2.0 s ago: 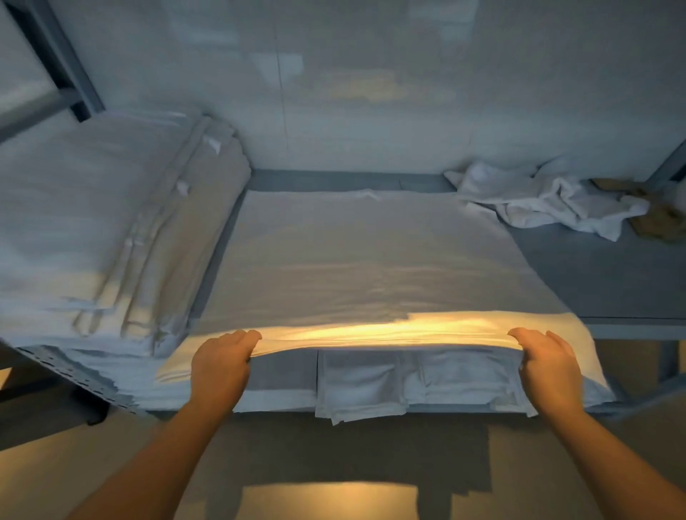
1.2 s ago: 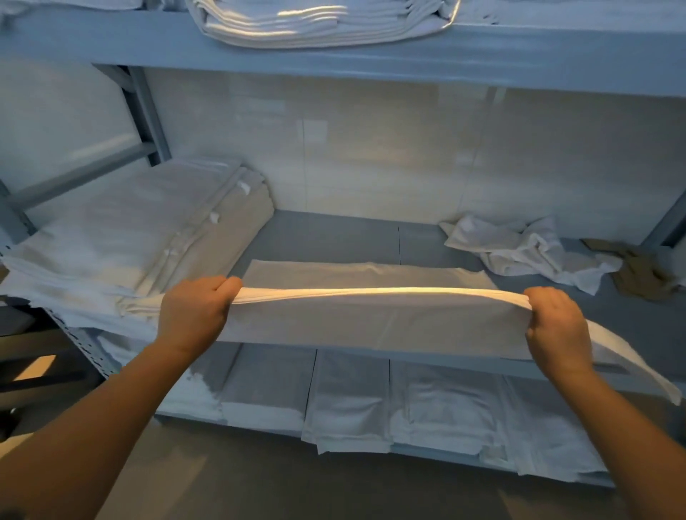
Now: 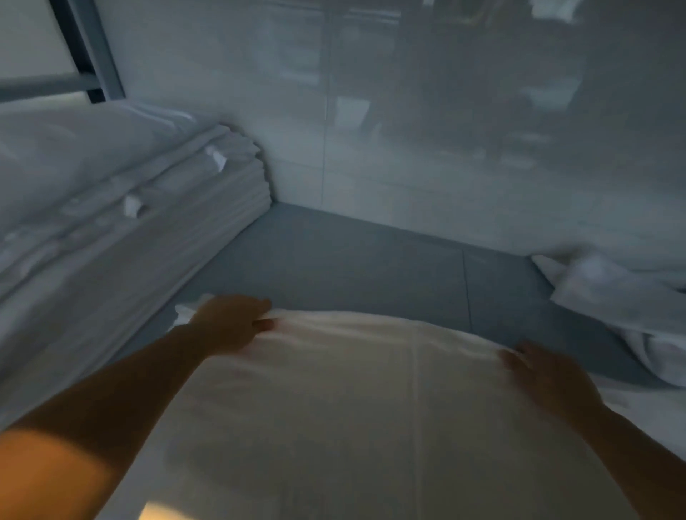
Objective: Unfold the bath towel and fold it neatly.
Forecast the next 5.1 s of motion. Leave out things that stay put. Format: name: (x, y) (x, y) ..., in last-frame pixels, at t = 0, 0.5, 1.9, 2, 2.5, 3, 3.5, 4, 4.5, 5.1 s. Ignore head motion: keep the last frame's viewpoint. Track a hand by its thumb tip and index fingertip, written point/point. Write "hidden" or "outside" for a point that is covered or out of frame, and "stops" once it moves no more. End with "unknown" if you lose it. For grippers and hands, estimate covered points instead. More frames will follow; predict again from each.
white bath towel: (397, 429) (367, 424) (416, 447) (423, 451) (476, 466) (513, 458) (500, 451) (491, 450) (495, 451) (460, 450)
left hand: (274, 319)/(266, 309) (264, 298)/(258, 299) (543, 452)/(499, 402) (544, 447)/(503, 389) (666, 454)/(640, 404) outside (660, 492)/(672, 475) (657, 489)/(671, 460) outside/(628, 390) (618, 451)/(575, 391)
right hand: (505, 354)/(519, 363) (380, 323)/(394, 325) (602, 404)/(599, 374) (638, 416)/(637, 386) (662, 434)/(661, 401) outside outside (676, 444)/(654, 409) outside (660, 438)/(649, 403)

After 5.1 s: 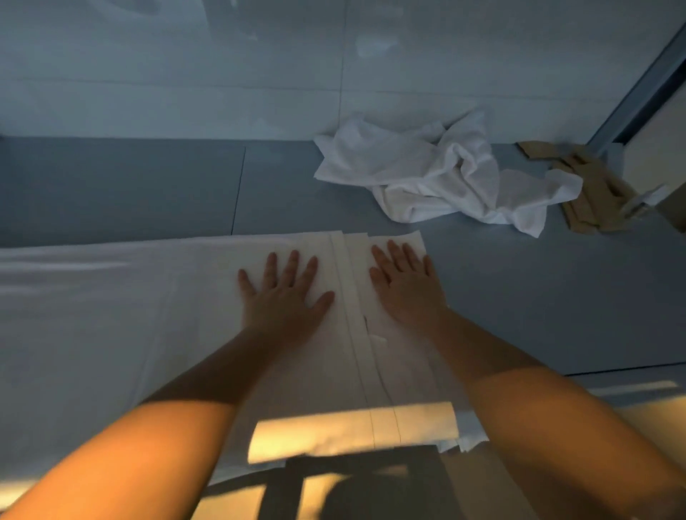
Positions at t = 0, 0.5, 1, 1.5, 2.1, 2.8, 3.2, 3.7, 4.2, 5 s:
white bath towel: (198, 338) (190, 340) (177, 342) (181, 309) (179, 300) (183, 298) (192, 312) (121, 305) (93, 301) (110, 320)
left hand: (328, 290)/(310, 254) (220, 354)/(204, 314) (149, 374)/(133, 321) (180, 304)/(171, 267) (204, 333)/(197, 293) (205, 332)/(197, 293) (79, 349)/(72, 308) outside outside outside
right hand: (375, 269)/(377, 244) (243, 353)/(246, 313) (307, 317)/(315, 284) (267, 296)/(274, 267) (248, 332)/(256, 296) (297, 323)/(304, 284) (139, 322)/(156, 289) (91, 320)/(100, 284) outside/(15, 205) (58, 240)/(68, 214)

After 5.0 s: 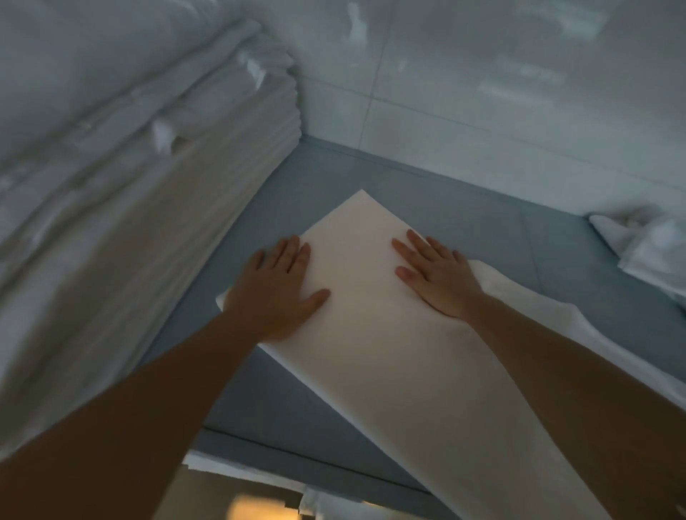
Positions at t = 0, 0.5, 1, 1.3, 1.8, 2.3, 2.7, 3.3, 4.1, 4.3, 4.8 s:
white bath towel: (461, 375) (434, 411) (403, 380) (399, 358) (397, 379) (407, 409) (415, 393) (437, 307) (439, 338) (439, 366) (448, 383)
left hand: (324, 287)/(306, 241) (335, 242)/(325, 244) (379, 258)/(366, 223) (373, 247)/(373, 218) (372, 245)/(367, 232) (360, 340)/(353, 309) (342, 317)/(359, 296) (387, 217)/(393, 214) (423, 295)/(413, 275) (427, 312)/(419, 272) (375, 359)/(379, 319)
right hand: (400, 267)/(396, 239) (447, 303)/(459, 276) (406, 288)/(405, 255) (444, 256)/(450, 235) (426, 296)/(438, 266) (476, 346)/(483, 315) (499, 336)/(503, 318) (510, 250)/(508, 243) (449, 301)/(450, 271) (446, 317)/(448, 287) (527, 397)/(547, 365)

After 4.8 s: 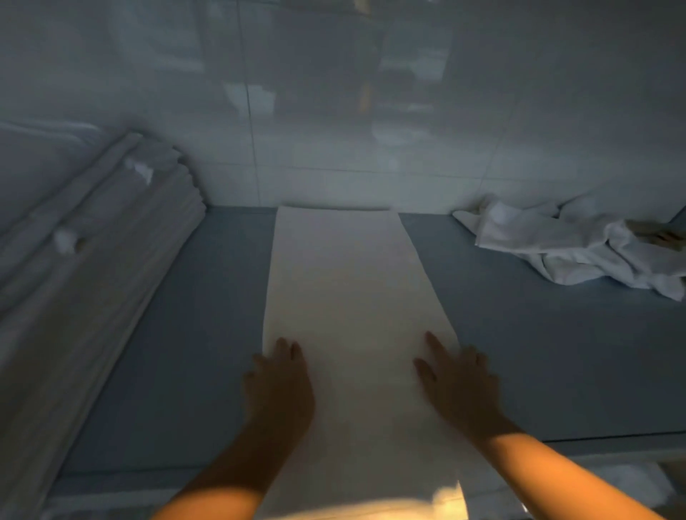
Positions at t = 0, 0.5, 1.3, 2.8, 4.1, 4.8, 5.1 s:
white bath towel: (359, 370) (357, 363) (368, 379) (360, 334) (383, 374) outside hidden
left hand: (294, 368)/(293, 336) (284, 341)/(287, 322) (371, 421)/(356, 370) (347, 388)/(338, 352) outside unknown
right hand: (419, 360)/(431, 332) (417, 329)/(421, 310) (378, 373)/(383, 336) (357, 376)/(358, 341) outside/(466, 509) outside unknown

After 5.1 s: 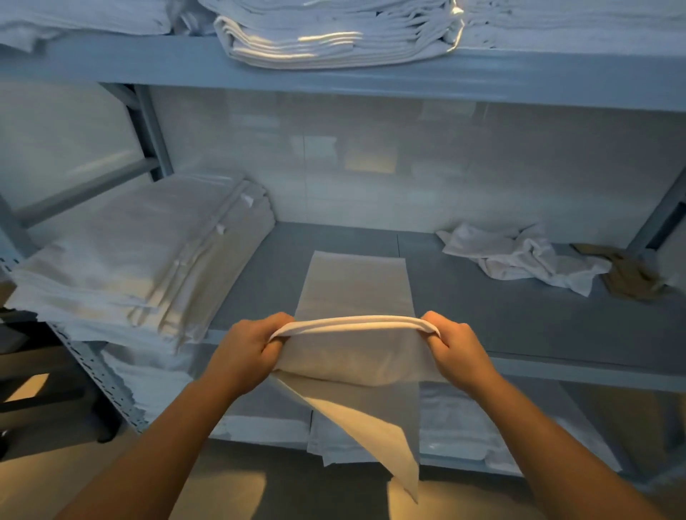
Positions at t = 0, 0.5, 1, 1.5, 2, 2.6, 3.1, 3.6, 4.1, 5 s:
white bath towel: (356, 348) (352, 312) (357, 288) (355, 309) (359, 303) (358, 309) (355, 307) (355, 314) (351, 297) (356, 307)
left hand: (280, 333)/(298, 331) (294, 257)/(302, 268) (322, 218)/(319, 223) (323, 267)/(320, 268) (326, 256)/(325, 258) (324, 256)/(322, 260) (341, 256)/(346, 256) (318, 273)/(323, 266) (326, 306)/(323, 299) (353, 304)/(337, 284)
right hand: (426, 330)/(425, 342) (417, 269)/(405, 274) (395, 227)/(396, 239) (380, 274)/(386, 276) (389, 263)/(393, 266) (387, 265)/(394, 268) (367, 268)/(362, 261) (362, 285)/(363, 275) (360, 336)/(361, 302) (397, 290)/(409, 287)

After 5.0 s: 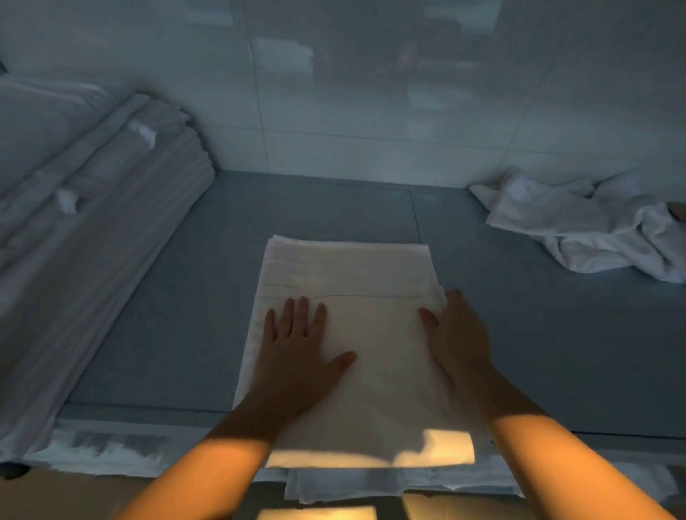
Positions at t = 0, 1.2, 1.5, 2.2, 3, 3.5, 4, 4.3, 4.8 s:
white bath towel: (356, 345) (354, 337) (346, 309) (339, 311) (331, 312) (330, 304) (339, 299) (337, 302) (342, 309)
left hand: (350, 349)/(319, 300) (286, 359)/(269, 322) (281, 316)/(269, 287) (293, 345)/(266, 310) (270, 334)/(237, 306) (264, 328)/(234, 308) (272, 327)/(249, 293) (275, 328)/(251, 296) (280, 329)/(256, 299)
right hand: (429, 310)/(448, 301) (316, 483)/(312, 402) (277, 383)/(290, 327) (383, 343)/(386, 311) (254, 247)/(262, 253) (257, 249)/(265, 257) (271, 243)/(263, 239) (256, 280)/(244, 263) (310, 294)/(303, 271)

